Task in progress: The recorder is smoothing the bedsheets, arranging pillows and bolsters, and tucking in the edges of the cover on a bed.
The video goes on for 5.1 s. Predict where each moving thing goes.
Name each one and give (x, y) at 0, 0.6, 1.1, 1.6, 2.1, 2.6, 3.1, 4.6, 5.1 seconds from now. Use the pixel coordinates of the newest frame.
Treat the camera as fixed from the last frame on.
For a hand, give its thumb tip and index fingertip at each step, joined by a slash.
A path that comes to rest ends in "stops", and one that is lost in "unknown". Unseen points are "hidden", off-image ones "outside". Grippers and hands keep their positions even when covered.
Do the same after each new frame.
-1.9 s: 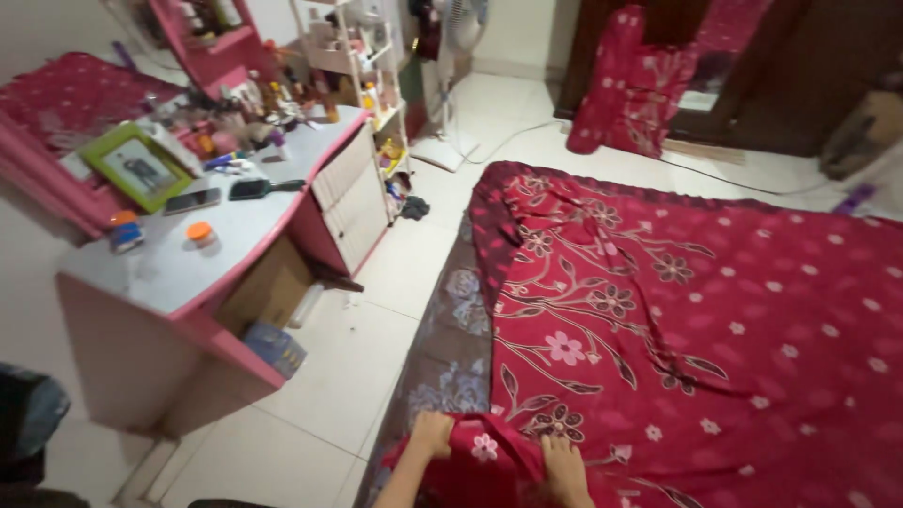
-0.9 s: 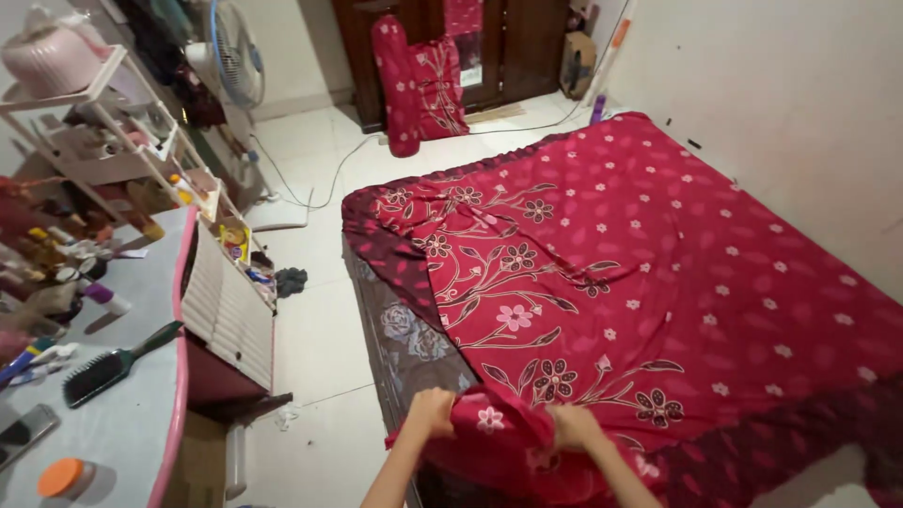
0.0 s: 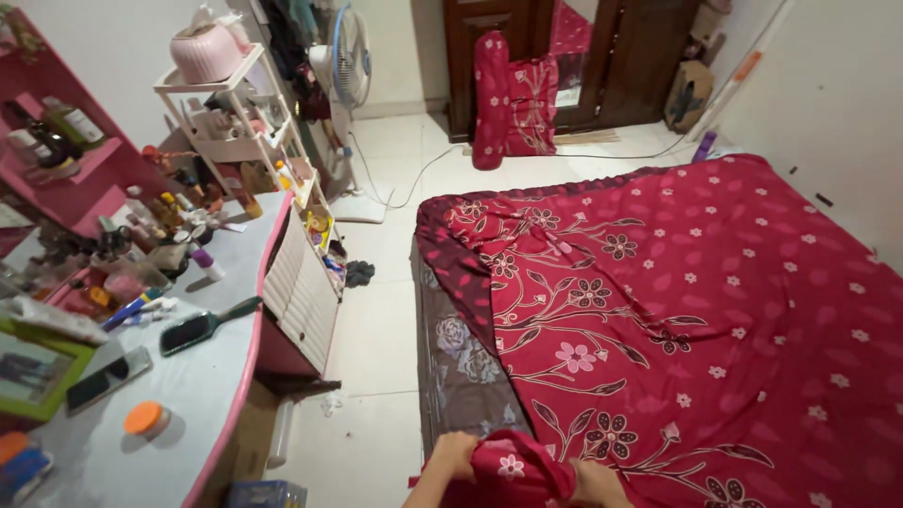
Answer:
red floral pillow: (516, 477) (498, 468) (468, 401) (443, 313) (414, 216) (408, 145) (413, 90) (497, 36) (525, 46)
left hand: (475, 483)/(477, 449) (452, 426)/(463, 403) (420, 383)/(428, 360) (402, 297)/(406, 277) (374, 203)/(373, 188) (374, 132)/(373, 121) (381, 76)/(379, 68) (477, 30)/(479, 28) (502, 44)/(506, 43)
right hand: (552, 506)/(572, 475) (530, 468)/(555, 449) (493, 389)/(507, 370) (468, 303)/(481, 289) (430, 203)/(438, 190) (421, 132)/(433, 127) (423, 82)/(439, 81) (504, 35)/(520, 39) (530, 46)/(543, 51)

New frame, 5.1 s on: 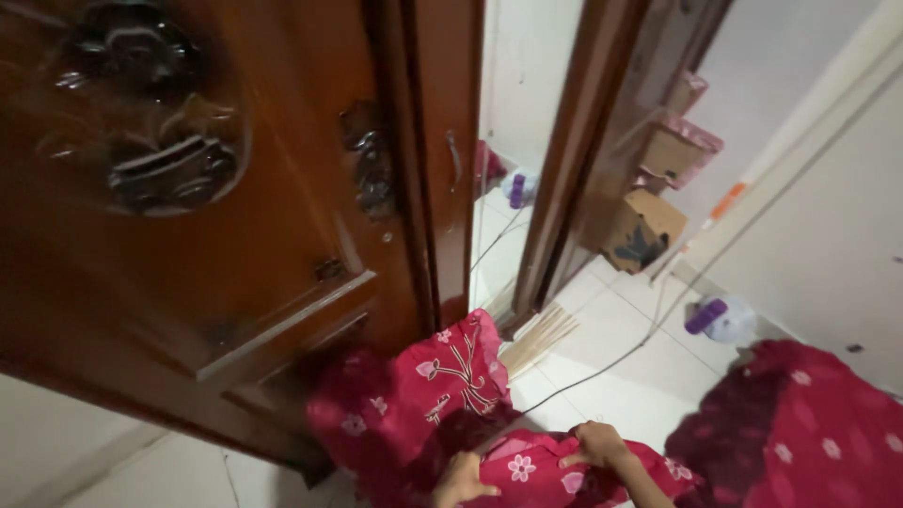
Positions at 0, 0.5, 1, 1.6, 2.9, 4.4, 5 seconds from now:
red floral pillow: (553, 474) (551, 483) (535, 475) (505, 417) (505, 417) hidden hidden
left hand: (497, 491)/(485, 452) (474, 470)/(460, 467) (539, 463)/(530, 460) (579, 462)/(577, 446) outside/(698, 501) (801, 280)/(796, 273) (838, 283)/(839, 278)
right hand: (560, 467)/(573, 437) (568, 410)/(583, 413) (646, 468)/(650, 459) outside outside (899, 385)/outside (871, 342)/(897, 352)

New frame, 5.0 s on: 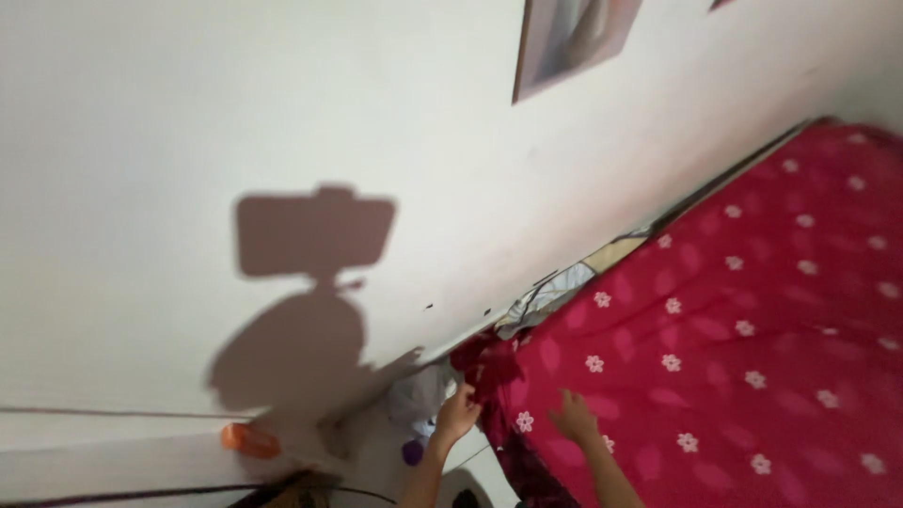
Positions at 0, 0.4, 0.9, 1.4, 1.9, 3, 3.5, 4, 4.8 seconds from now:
red floral bedsheet: (727, 346) (727, 346) (727, 346) (617, 292) (642, 294) (656, 282) (612, 302) (590, 305) (686, 330)
small dark red cloth: (477, 353) (477, 353) (473, 337) (427, 343) (438, 342) (438, 342) (445, 353) (375, 366) (375, 386)
left hand: (477, 405)/(471, 391) (508, 364)/(491, 341) (461, 338)/(454, 340) (424, 345)/(396, 358) (494, 343)/(493, 350) (503, 328)/(500, 328) (439, 355)/(430, 354) (352, 349)/(354, 345) (527, 381)/(523, 362)
right hand: (546, 414)/(561, 388) (523, 386)/(537, 367) (475, 355)/(473, 353) (496, 349)/(501, 336) (506, 336)/(505, 326) (517, 340)/(516, 322) (492, 340)/(488, 325) (406, 365)/(400, 358) (510, 350)/(510, 352)

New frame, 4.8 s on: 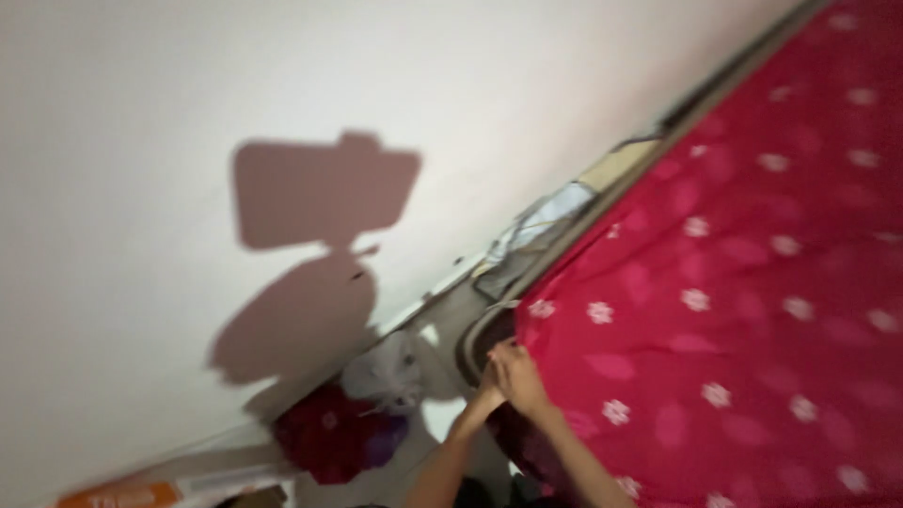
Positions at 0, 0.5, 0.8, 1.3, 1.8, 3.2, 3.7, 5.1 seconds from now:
red floral bedsheet: (734, 310) outside outside outside outside outside outside outside
left hand: (527, 375)/(519, 351) (627, 414)/(635, 410) (733, 433)/(733, 417) (721, 285)/(733, 276) (605, 299)/(603, 302) (731, 400)/(736, 401) (790, 394)/(800, 391) (769, 361)/(764, 357)
right hand: (499, 352)/(499, 352) (637, 477)/(660, 462) outside outside outside outside outside outside

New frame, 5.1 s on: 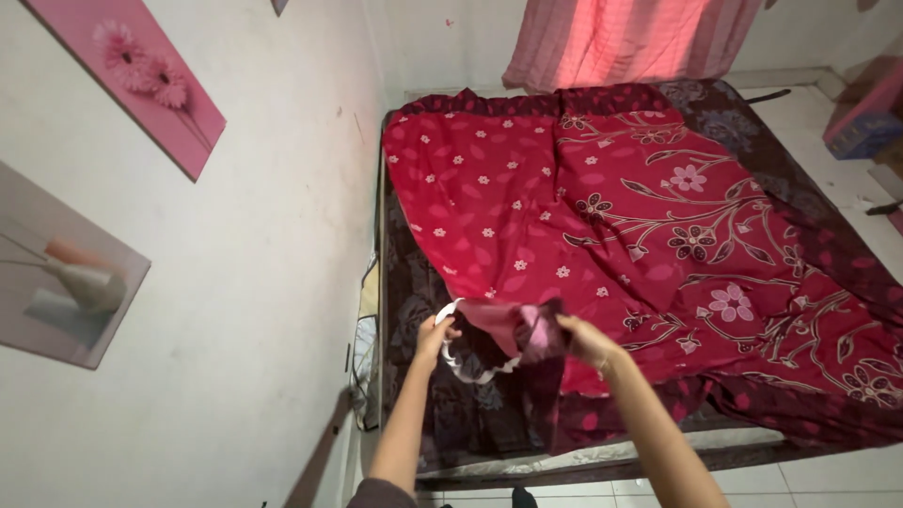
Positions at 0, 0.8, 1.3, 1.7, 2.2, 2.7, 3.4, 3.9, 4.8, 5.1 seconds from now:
red floral bedsheet: (621, 247) (608, 222) (591, 209) (571, 214) (526, 229) (454, 250) stops
white and yellow folded mat: (367, 332) (367, 332) (367, 332) (367, 332) (367, 332) (348, 340) (353, 338) (349, 344) (539, 384) (672, 446)
left hand: (450, 317)/(451, 317) (432, 334)/(427, 328) (440, 348)/(438, 346) (447, 374)/(440, 369) (404, 414)/(392, 413) (368, 413)/(348, 403) (367, 403)/(358, 404) (361, 387)/(360, 384) (533, 352)/(527, 335) (674, 396)/(661, 373)
right hand: (553, 316)/(538, 319) (538, 271)/(533, 281) (519, 300)/(519, 297) (520, 301)/(527, 292) (485, 364)/(489, 342) (408, 398)/(392, 378) (406, 415)/(387, 392) (417, 421)/(397, 396) (574, 392)/(575, 382) (700, 457)/(704, 448)

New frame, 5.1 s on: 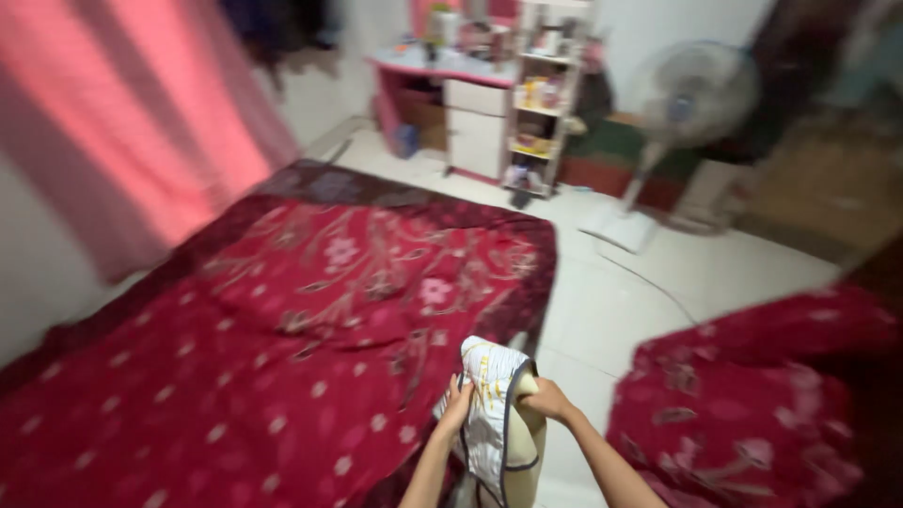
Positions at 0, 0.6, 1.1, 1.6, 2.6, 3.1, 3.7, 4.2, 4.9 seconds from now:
red floral bedsheet: (289, 346) (289, 346) (289, 346) (289, 346) (289, 346) (454, 209) (487, 211) (476, 217) (410, 275)
white and yellow folded mat: (497, 421) (707, 341) outside hidden hidden hidden hidden hidden hidden
left hand: (472, 378)/(454, 370) (654, 318)/(653, 316) (803, 290)/(803, 294) (694, 178)/(689, 185) (586, 173)/(575, 175) (575, 193)/(567, 188) (583, 176)/(572, 183) (591, 173)/(575, 182) (562, 225)/(550, 216)
right hand: (520, 398)/(517, 389) (710, 327)/(733, 319) outside (761, 143)/(763, 142) (598, 165)/(597, 163) (579, 202)/(582, 194) (579, 179)/(583, 184) (585, 180)/(589, 186) (585, 217)/(585, 215)

